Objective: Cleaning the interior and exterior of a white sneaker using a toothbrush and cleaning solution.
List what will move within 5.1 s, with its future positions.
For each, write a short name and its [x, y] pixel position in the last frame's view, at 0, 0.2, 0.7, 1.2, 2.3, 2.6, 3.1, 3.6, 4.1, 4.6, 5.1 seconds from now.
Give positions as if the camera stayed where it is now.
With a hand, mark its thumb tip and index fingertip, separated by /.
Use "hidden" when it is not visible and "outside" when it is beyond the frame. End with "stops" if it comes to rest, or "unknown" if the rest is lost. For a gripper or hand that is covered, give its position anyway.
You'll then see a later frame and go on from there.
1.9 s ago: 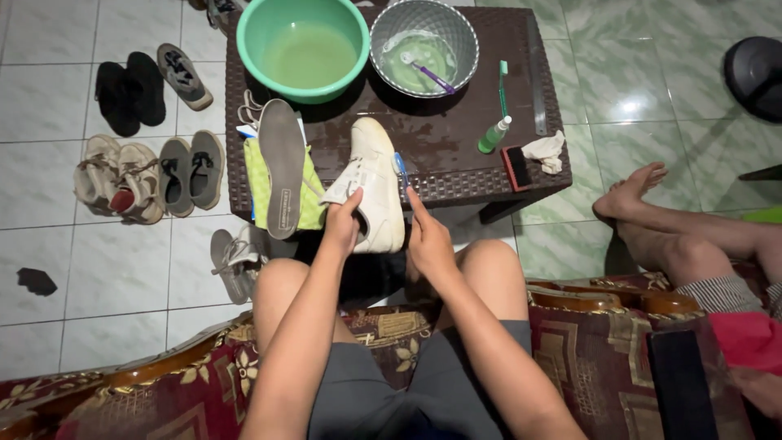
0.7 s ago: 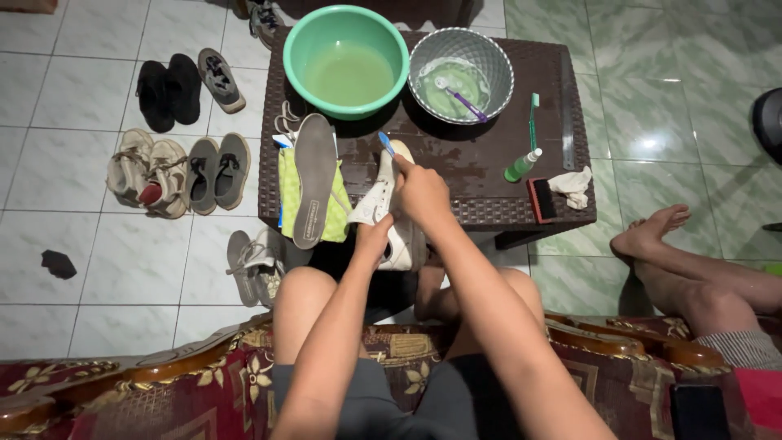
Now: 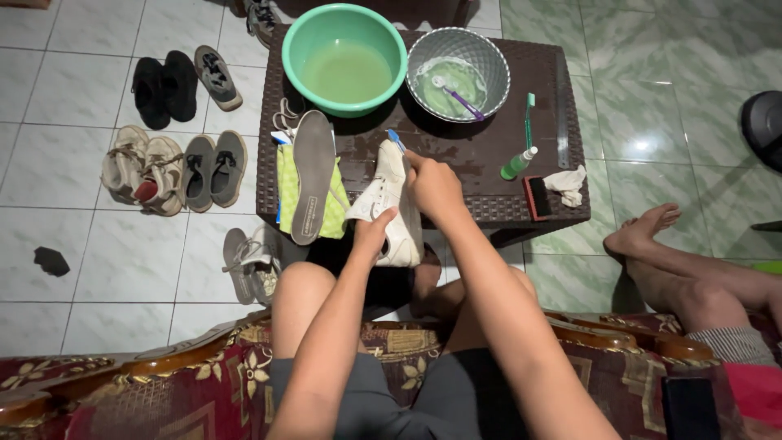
blue toothbrush: [403, 149] [417, 180] [406, 150] [413, 156] [420, 193] [404, 151] [411, 194] [419, 183] [410, 161] [407, 162] [423, 197]
right hand: [411, 171]/[404, 156] [425, 206]/[416, 185] [414, 172]/[407, 156] [424, 178]/[415, 161] [431, 225]/[424, 202] [413, 171]/[406, 156] [420, 225]/[413, 204] [430, 214]/[424, 192] [418, 185]/[410, 166] [410, 185]/[406, 166] [432, 230]/[427, 206]

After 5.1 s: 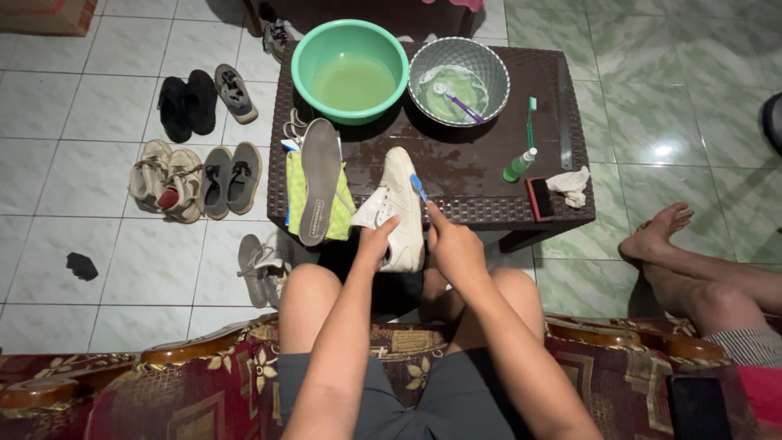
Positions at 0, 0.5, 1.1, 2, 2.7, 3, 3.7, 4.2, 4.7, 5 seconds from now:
blue toothbrush: [424, 197] [415, 165] [404, 158] [416, 179] [419, 175] [408, 166] [405, 160] [409, 177] [423, 203] [411, 160]
right hand: [433, 229]/[428, 206] [421, 191]/[416, 171] [408, 183]/[404, 165] [423, 209]/[418, 188] [429, 202]/[425, 182] [414, 189]/[409, 173] [412, 183]/[406, 165] [415, 204]/[410, 184] [429, 234]/[425, 212] [416, 183]/[413, 167]

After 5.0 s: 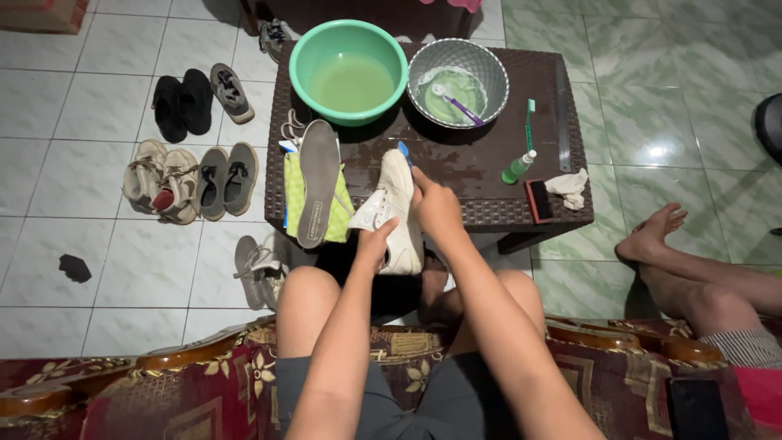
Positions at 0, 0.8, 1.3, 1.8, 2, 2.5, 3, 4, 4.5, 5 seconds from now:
white sneaker: [393, 210] [395, 196] [395, 197] [397, 195] [402, 201] [394, 188] stops
blue toothbrush: [409, 163] [420, 204] [420, 244] [412, 231] [425, 245] [423, 225] [424, 201] [421, 212] [421, 211] [413, 198]
left hand: [404, 215]/[384, 209] [400, 196]/[382, 195] [400, 198]/[381, 194] [405, 194]/[384, 195] [408, 201]/[386, 197] [397, 204]/[396, 208] [395, 203]/[393, 209] [401, 209]/[393, 203] stops
right hand: [415, 185]/[411, 169] [426, 236]/[423, 210] [428, 278]/[424, 253] [417, 262]/[414, 239] [425, 283]/[426, 255] [427, 264]/[426, 235] [429, 231]/[428, 209] [423, 246]/[425, 221] [427, 240]/[425, 217] [419, 230]/[417, 207]

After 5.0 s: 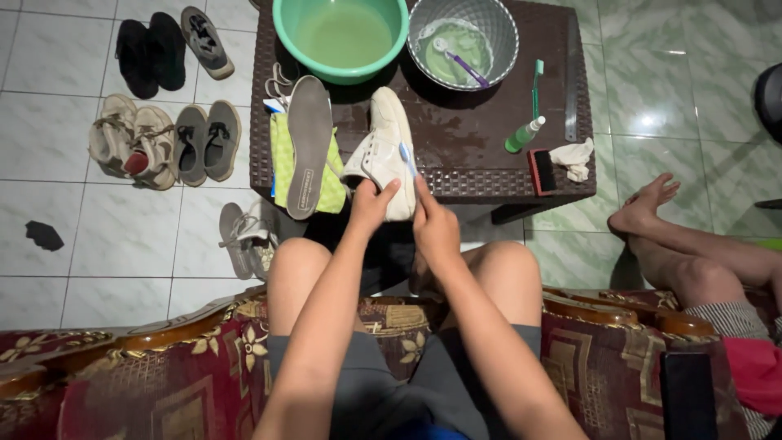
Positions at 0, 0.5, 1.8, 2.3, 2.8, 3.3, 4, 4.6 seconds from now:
white sneaker: [386, 153] [389, 170] [384, 191] [386, 201] [377, 201] [379, 204] [379, 204] [391, 214]
blue toothbrush: [412, 167] [445, 229] [458, 222] [440, 224] [440, 234] [442, 229] [447, 225] [443, 218]
left hand: [399, 180]/[391, 179] [420, 200]/[398, 162] [392, 213]/[374, 169] [389, 215]/[381, 177] [377, 216]/[370, 178] [372, 216]/[368, 178] [377, 213]/[371, 179] [383, 205]/[386, 183]
right hand: [418, 203]/[416, 177] [455, 251]/[448, 244] [467, 231]/[479, 263] [451, 228]/[465, 258] [451, 238]/[466, 268] [451, 234]/[468, 263] [458, 229]/[469, 260] [455, 224]/[473, 249]

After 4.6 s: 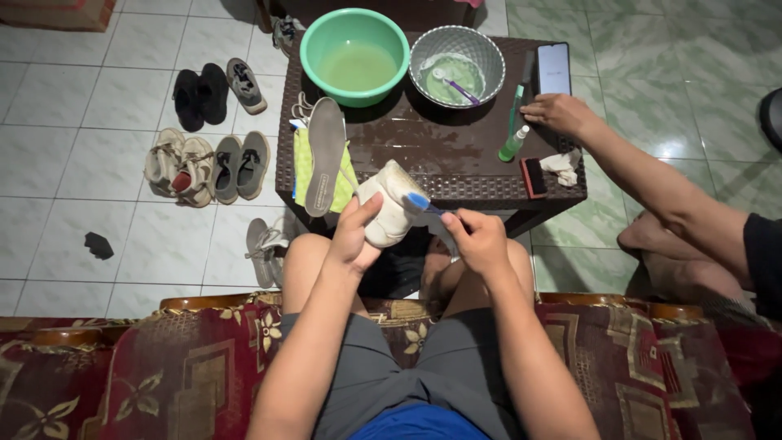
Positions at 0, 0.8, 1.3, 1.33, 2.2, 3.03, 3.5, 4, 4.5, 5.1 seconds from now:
white sneaker: [389, 203] [382, 198] [381, 196] [383, 196] [386, 195] [356, 167] [363, 166] [363, 179] [352, 173] [343, 177]
blue toothbrush: [436, 210] [438, 207] [447, 208] [443, 209] [435, 210] [446, 224] [441, 208] [430, 218] [444, 220] [433, 216]
left hand: [382, 194]/[385, 178] [373, 194]/[376, 172] [371, 192]/[373, 169] [373, 192]/[374, 169] [393, 208]/[377, 175] [415, 228]/[384, 196] [437, 231]/[415, 223] [419, 225]/[384, 186] [425, 222]/[402, 217] [429, 217]/[403, 224]
right hand: [446, 215]/[463, 237] [442, 208]/[447, 226] [449, 208]/[459, 227] [447, 208]/[458, 226] [439, 204]/[451, 228] [452, 224]/[470, 257] [449, 216]/[465, 253] [438, 223]/[458, 256] [452, 225]/[471, 259] [441, 221]/[468, 253]

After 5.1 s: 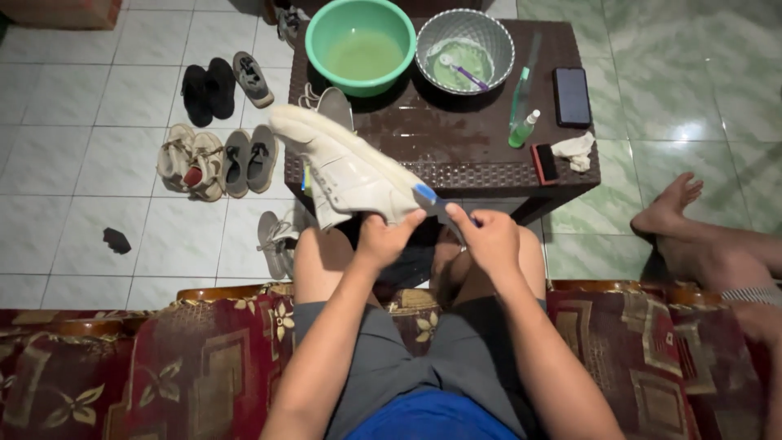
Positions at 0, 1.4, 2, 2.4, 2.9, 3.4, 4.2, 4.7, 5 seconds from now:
white sneaker: [349, 167] [393, 186] [397, 201] [400, 201] [402, 202] [404, 208] [398, 205] [402, 208] [404, 208]
blue toothbrush: [441, 204] [455, 208] [434, 205] [436, 209] [450, 206] [427, 217] [442, 213] [449, 210] [450, 213]
left hand: [437, 205]/[412, 214] [382, 201]/[374, 168] [365, 204]/[385, 179] [365, 207]/[386, 182] [364, 206]/[387, 181] [372, 210]/[394, 187] [355, 213]/[376, 188] [362, 210]/[385, 186] [368, 208]/[392, 183]
right hand: [450, 210]/[478, 241] [455, 207]/[476, 224] [436, 204]/[455, 216] [435, 210]/[455, 220] [447, 206]/[465, 218] [427, 217]/[448, 219] [444, 214]/[460, 223] [449, 210]/[464, 218] [448, 213]/[467, 221]

